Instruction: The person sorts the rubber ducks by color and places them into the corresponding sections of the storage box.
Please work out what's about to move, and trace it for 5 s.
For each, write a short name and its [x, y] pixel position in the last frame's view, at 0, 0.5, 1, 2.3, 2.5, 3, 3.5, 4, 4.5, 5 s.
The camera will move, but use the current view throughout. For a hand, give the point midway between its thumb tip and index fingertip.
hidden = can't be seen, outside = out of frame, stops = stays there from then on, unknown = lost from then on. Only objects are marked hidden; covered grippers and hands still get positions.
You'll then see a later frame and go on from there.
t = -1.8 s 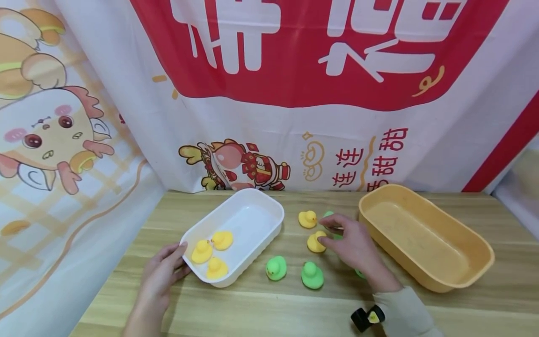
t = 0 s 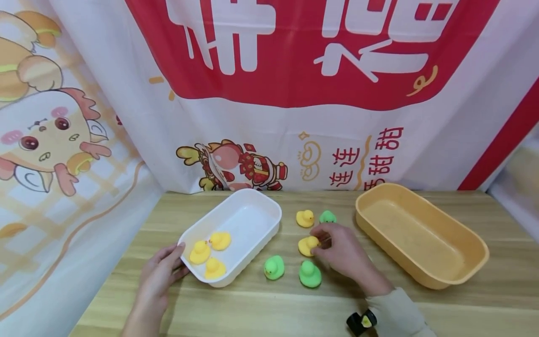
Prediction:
yellow rubber duck: [307, 246] [306, 247] [305, 237] [298, 227] [290, 222] [263, 224] [236, 242] [230, 250] [229, 256] [231, 254]
right hand: [306, 242] [304, 243] [304, 232] [298, 222] [289, 218] [261, 220] [233, 237] [226, 245] [226, 249] [228, 250]

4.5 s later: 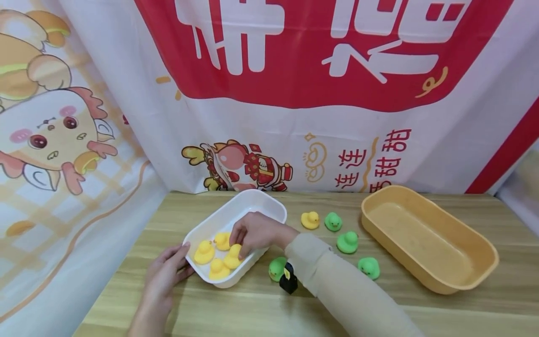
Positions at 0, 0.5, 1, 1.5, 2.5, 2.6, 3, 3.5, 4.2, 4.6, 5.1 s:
right hand: [231, 250] [233, 251] [230, 239] [293, 218] [318, 213] [319, 214] [316, 212] [303, 211] [304, 214] stops

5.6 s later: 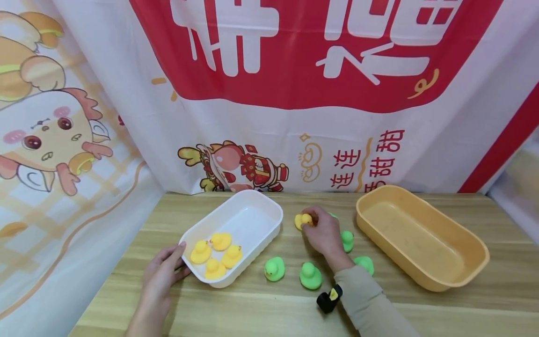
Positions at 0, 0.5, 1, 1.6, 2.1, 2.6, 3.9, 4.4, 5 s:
yellow rubber duck: [303, 221] [297, 213] [289, 206] [288, 210] [285, 211] [280, 211] [246, 229] [246, 233] [246, 235]
right hand: [299, 218] [294, 209] [286, 202] [285, 205] [282, 207] [277, 207] [241, 226] stops

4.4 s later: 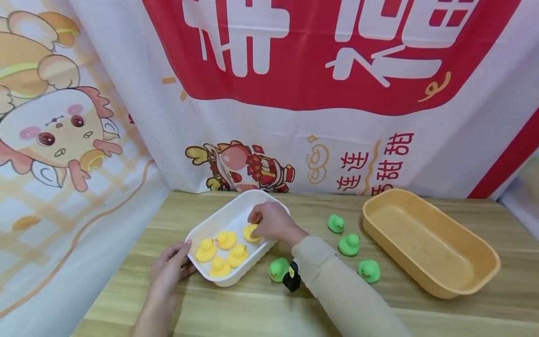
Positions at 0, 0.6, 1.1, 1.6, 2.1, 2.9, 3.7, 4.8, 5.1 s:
green rubber duck: [279, 270] [279, 270] [279, 270] [279, 270] [279, 270] [279, 270] [279, 269] [308, 243] [342, 232]
right hand: [246, 230] [246, 227] [245, 226] [245, 225] [250, 202] [453, 221] [465, 234] stops

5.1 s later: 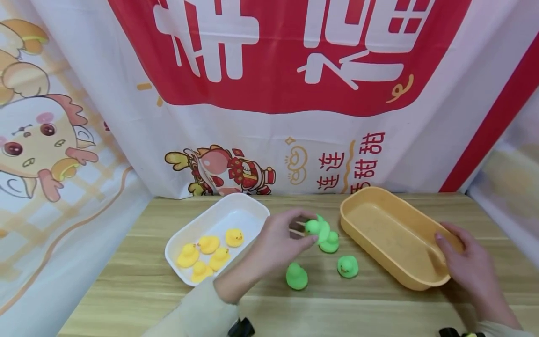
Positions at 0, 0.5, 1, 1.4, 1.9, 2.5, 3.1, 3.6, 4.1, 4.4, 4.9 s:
green rubber duck: [318, 229] [347, 223] [372, 222] [397, 233] [415, 246] [418, 252] [426, 251] stops
left hand: [314, 229] [344, 219] [368, 218] [391, 230] [406, 243] [408, 247] [417, 249] [422, 239] [404, 206] [377, 197] [329, 213]

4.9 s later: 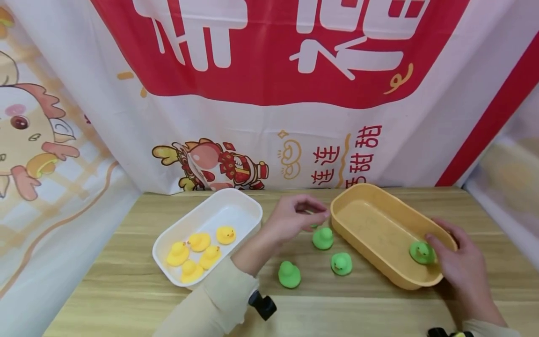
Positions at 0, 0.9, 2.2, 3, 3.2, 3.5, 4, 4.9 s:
green rubber duck: [289, 274] [289, 274] [290, 270] [314, 235] [319, 231] [326, 231] [348, 235] [396, 244]
left hand: [323, 211] [293, 254] [287, 265] [310, 228] [315, 225] [323, 225] [345, 229] [392, 240]

